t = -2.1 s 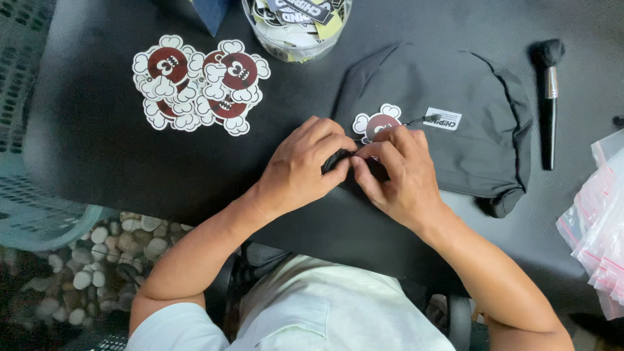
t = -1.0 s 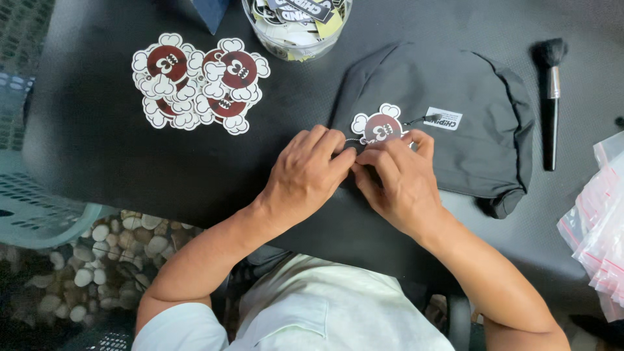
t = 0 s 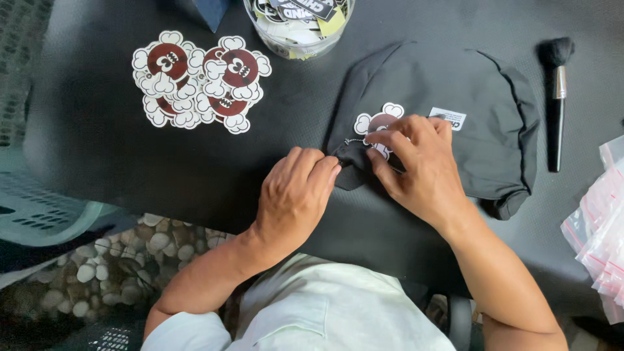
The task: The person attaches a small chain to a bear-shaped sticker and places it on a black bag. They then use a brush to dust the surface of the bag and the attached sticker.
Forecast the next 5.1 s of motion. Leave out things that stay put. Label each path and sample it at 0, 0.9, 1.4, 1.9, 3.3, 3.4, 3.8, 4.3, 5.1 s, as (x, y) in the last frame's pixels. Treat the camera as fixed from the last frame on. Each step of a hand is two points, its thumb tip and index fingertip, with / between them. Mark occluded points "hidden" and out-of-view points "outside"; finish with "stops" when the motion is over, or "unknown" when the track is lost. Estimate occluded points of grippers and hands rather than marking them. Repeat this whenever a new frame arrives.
small metal ball chain: (361, 142) (352, 142) (358, 146) (357, 152) (350, 162) stops
right hand: (370, 150)/(371, 138) (362, 150)/(367, 139) (362, 152)/(367, 146) (356, 153)/(360, 148) (356, 159)/(359, 160) (356, 159)/(358, 160) (356, 158)/(357, 157) (355, 161)/(354, 159) (353, 162)/(353, 163)

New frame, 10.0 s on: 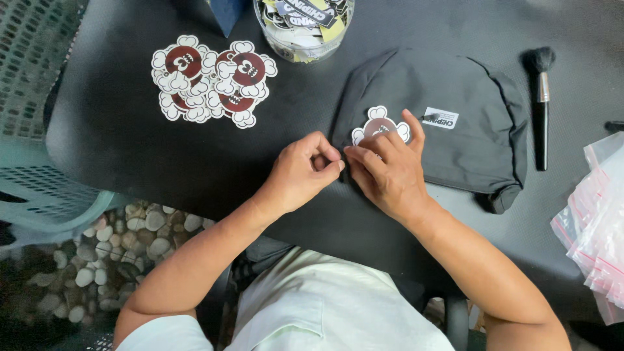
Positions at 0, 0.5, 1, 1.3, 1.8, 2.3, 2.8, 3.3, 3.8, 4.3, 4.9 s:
small metal ball chain: hidden hidden hidden hidden hidden hidden hidden (347, 161) (345, 158) (355, 148) (360, 152)
left hand: (340, 166)/(336, 161) (336, 155)/(338, 151) (336, 153)/(341, 149) (338, 153)/(342, 151) (339, 153)/(340, 154) (343, 151)/(339, 157) (346, 154)/(336, 160) (341, 168)/(332, 158) (337, 158)/(332, 163) (339, 159)/(336, 162) (345, 147)/(342, 150)
right hand: (352, 153)/(352, 150) (351, 155)/(350, 154) (354, 155)/(354, 154) (358, 153)/(357, 153) (354, 153)/(357, 151) (351, 156)/(356, 153) (350, 157)/(358, 154) (347, 156)/(356, 153) (352, 156)/(354, 154) (359, 148)/(363, 147) (368, 153)/(371, 140)

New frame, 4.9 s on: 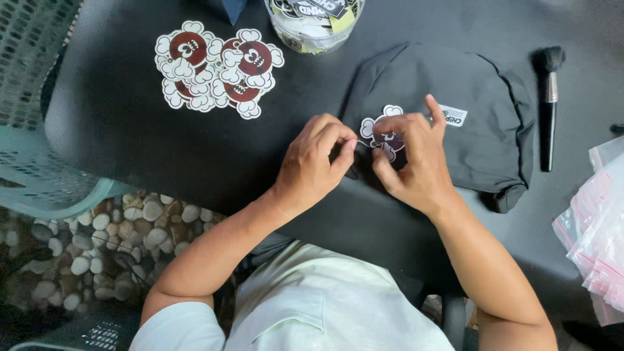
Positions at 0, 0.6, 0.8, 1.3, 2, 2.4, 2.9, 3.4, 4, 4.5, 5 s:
small metal ball chain: (368, 145) (385, 143) (374, 147) (374, 136) (384, 132) (388, 131) stops
left hand: (352, 140)/(349, 143) (350, 144)/(349, 145) (353, 148)/(352, 149) (355, 151)/(352, 151) (355, 143)/(350, 149) (359, 142)/(346, 152) (364, 139)/(343, 154) (351, 144)/(332, 158) (361, 161)/(336, 152) (343, 152)/(339, 154) (335, 152)/(333, 152)
right hand: (375, 147)/(379, 133) (408, 155)/(424, 126) (378, 157)/(384, 139) (362, 148)/(361, 143) (359, 146)/(362, 142) (361, 146)/(366, 144) (362, 148)/(367, 149) (364, 149)/(369, 153) (371, 147)/(377, 150) stops

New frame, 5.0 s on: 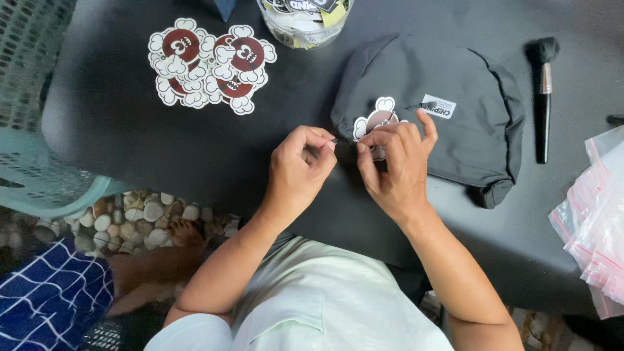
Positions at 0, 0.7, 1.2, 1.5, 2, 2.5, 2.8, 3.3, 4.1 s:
small metal ball chain: (380, 126) (379, 124) (374, 123) (373, 121) (372, 122) (374, 123) (375, 124) (368, 121) (366, 123)
left hand: (328, 146)/(326, 147) (329, 147)/(326, 148) (329, 146)/(334, 138) (330, 146)/(334, 139) (335, 150)/(335, 144) (336, 151)/(335, 144) (337, 151)/(337, 145) (338, 153)/(336, 145) (340, 153)/(337, 138)
right hand: (361, 142)/(366, 143) (359, 142)/(364, 144) (353, 143)/(358, 145) (350, 141)/(356, 144) (350, 141)/(355, 145) (353, 145)/(358, 148) (352, 144)/(358, 147) (354, 140)/(353, 143) (349, 142)/(349, 145)

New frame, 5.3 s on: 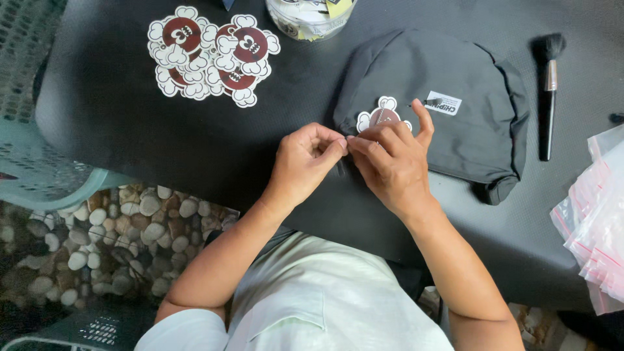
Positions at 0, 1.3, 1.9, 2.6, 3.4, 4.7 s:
red and white bear-shaped sticker tag: (385, 124) (371, 124) (373, 135) stops
small metal ball chain: (377, 122) (358, 116) (360, 111) stops
left hand: (343, 143)/(343, 141) (346, 104)/(344, 107) (357, 109)/(352, 97) (365, 123)/(360, 121) (362, 119)/(358, 114) (360, 127)/(360, 117)
right hand: (353, 139)/(352, 140) (367, 125)/(369, 117) (363, 124)/(361, 115) (366, 115)/(368, 114) (371, 114)/(371, 108) (364, 114)/(366, 112)

